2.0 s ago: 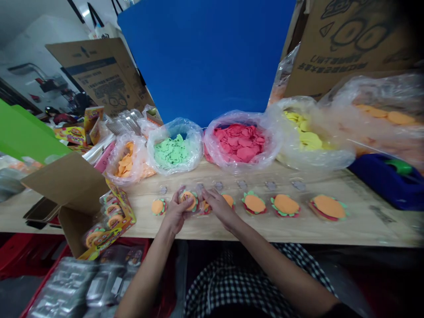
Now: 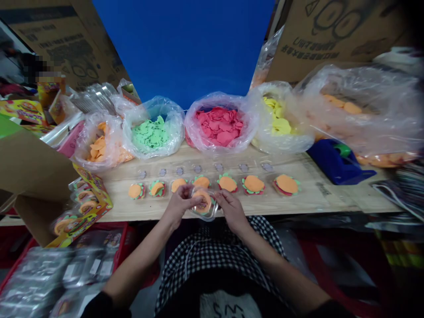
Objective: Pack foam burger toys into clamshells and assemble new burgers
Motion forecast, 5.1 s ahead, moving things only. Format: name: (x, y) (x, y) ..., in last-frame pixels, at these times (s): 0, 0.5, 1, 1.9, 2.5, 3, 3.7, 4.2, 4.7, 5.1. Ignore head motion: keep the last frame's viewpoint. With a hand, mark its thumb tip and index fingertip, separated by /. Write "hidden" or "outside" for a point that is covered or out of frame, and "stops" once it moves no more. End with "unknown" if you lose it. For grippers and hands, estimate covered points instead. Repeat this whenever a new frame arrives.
foam burger in clear clamshell: (203, 203) (229, 261) (236, 271) (228, 257) (242, 255) (235, 261) (226, 256) (223, 255) (233, 233) (249, 218)
left hand: (202, 202)/(196, 190) (235, 273)/(229, 252) (232, 257)/(229, 258) (232, 272)/(232, 246) (241, 264)/(234, 246) (231, 247)/(232, 248) (218, 245)/(220, 244) (223, 259)/(221, 244) (235, 233)/(229, 222) (254, 216)/(242, 206)
right hand: (217, 194)/(216, 203) (232, 256)/(241, 261) (244, 263)/(252, 274) (234, 243)/(239, 252) (250, 251)/(258, 258) (237, 254)/(245, 261) (233, 249)/(239, 255) (229, 242)/(234, 249) (248, 231)/(252, 242) (336, 187)/(328, 191)

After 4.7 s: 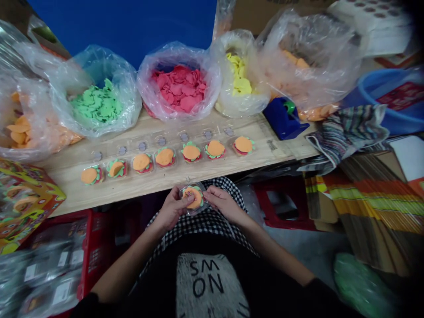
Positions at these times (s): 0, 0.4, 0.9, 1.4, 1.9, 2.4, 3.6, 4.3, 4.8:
foam burger in clear clamshell: (193, 198) (203, 182) (210, 177) (209, 175) (201, 174) (187, 178) outside outside outside
left hand: (193, 198)/(190, 189) (207, 180)/(199, 172) (218, 174)/(206, 167) (216, 172)/(205, 164) (203, 173)/(196, 165) (189, 179)/(182, 166) outside outside outside
right hand: (205, 194)/(209, 202) (275, 141)/(269, 146) (300, 111)/(306, 117) (311, 121)/(311, 128) (301, 133)/(303, 139) (200, 167)/(204, 159) (111, 195)/(125, 204) (128, 204)/(141, 207) (121, 213)/(130, 216)

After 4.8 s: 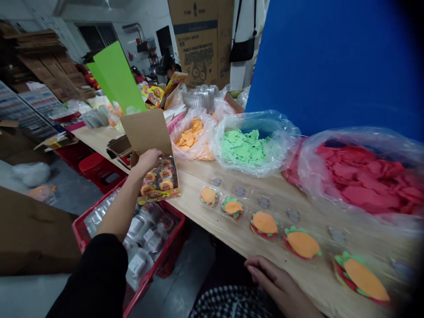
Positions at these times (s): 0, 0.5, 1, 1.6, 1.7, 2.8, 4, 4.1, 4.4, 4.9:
foam burger in clear clamshell: (209, 196) (209, 196) (209, 196) (205, 201) (205, 202) (252, 245) outside outside outside outside
left hand: (159, 165)/(160, 160) (153, 171)/(156, 163) (212, 176)/(217, 170) (204, 195)/(206, 187) (206, 196)/(206, 186) (279, 280)/(264, 232) outside outside outside outside
right hand: (250, 268)/(247, 274) (246, 267)/(242, 273) (215, 229)/(213, 223) (209, 223)/(209, 212) (210, 224)/(209, 212) (282, 250)/(285, 261) outside outside outside outside

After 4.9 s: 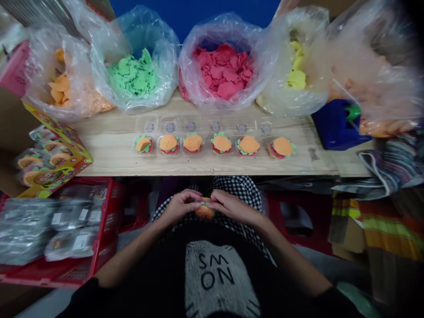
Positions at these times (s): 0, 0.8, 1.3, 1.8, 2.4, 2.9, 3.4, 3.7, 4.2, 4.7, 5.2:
foam burger in clear clamshell: (205, 209) (206, 209) (209, 213) (211, 213) (208, 211) (210, 200) (214, 168) (216, 162) (247, 188) (249, 213) (246, 214)
left hand: (201, 206)/(200, 202) (203, 209)/(202, 206) (207, 210)/(204, 211) (212, 211)/(209, 212) (204, 206)/(205, 206) (214, 205)/(216, 189) (211, 157)/(218, 161) (213, 154)/(219, 156) (248, 195)/(233, 183) (248, 204)/(246, 202) (243, 204)/(242, 207)
right hand: (209, 205)/(217, 208) (212, 213)/(220, 215) (214, 215)/(222, 220) (213, 216)/(219, 220) (215, 209)/(220, 212) (226, 190)/(225, 197) (358, 143)/(353, 143) unknown

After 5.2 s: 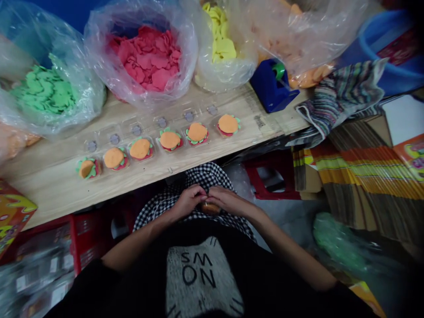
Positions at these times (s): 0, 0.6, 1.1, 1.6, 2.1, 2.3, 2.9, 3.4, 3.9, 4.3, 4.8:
foam burger in clear clamshell: (211, 206) (208, 204) (208, 203) (208, 205) (211, 199) (211, 198) (213, 197) (213, 206) (216, 208) (218, 197) (205, 174)
left hand: (206, 197)/(206, 200) (204, 196)/(206, 199) (202, 196)/(203, 200) (209, 198)/(209, 199) (208, 199)/(207, 191) (212, 206)/(209, 187) (216, 207)/(213, 188) (213, 198)/(213, 199) (216, 198)/(215, 201) (219, 211)/(219, 189) (210, 176)/(205, 163)
right hand: (207, 199)/(214, 203) (211, 199)/(219, 203) (212, 202)/(219, 204) (213, 201)/(219, 204) (217, 192)/(219, 198) (220, 190)/(222, 196) (213, 193)/(217, 193) (213, 201)/(214, 203) (216, 202)/(218, 207) (225, 186)/(225, 191) (296, 76)/(295, 83)

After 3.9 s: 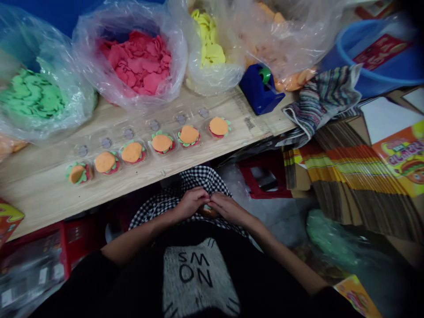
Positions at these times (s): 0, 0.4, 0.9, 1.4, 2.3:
foam burger in clear clamshell: (209, 209) (211, 199) (196, 177) (176, 168) (152, 170)
left hand: (209, 200)/(208, 203) (212, 213)/(211, 190) (200, 179)/(196, 166) (176, 165)/(172, 156) (148, 168)/(149, 159)
right hand: (208, 203)/(211, 209) (217, 188)/(217, 192) (280, 81)/(279, 87) (280, 85)/(282, 93) (260, 113)/(264, 117)

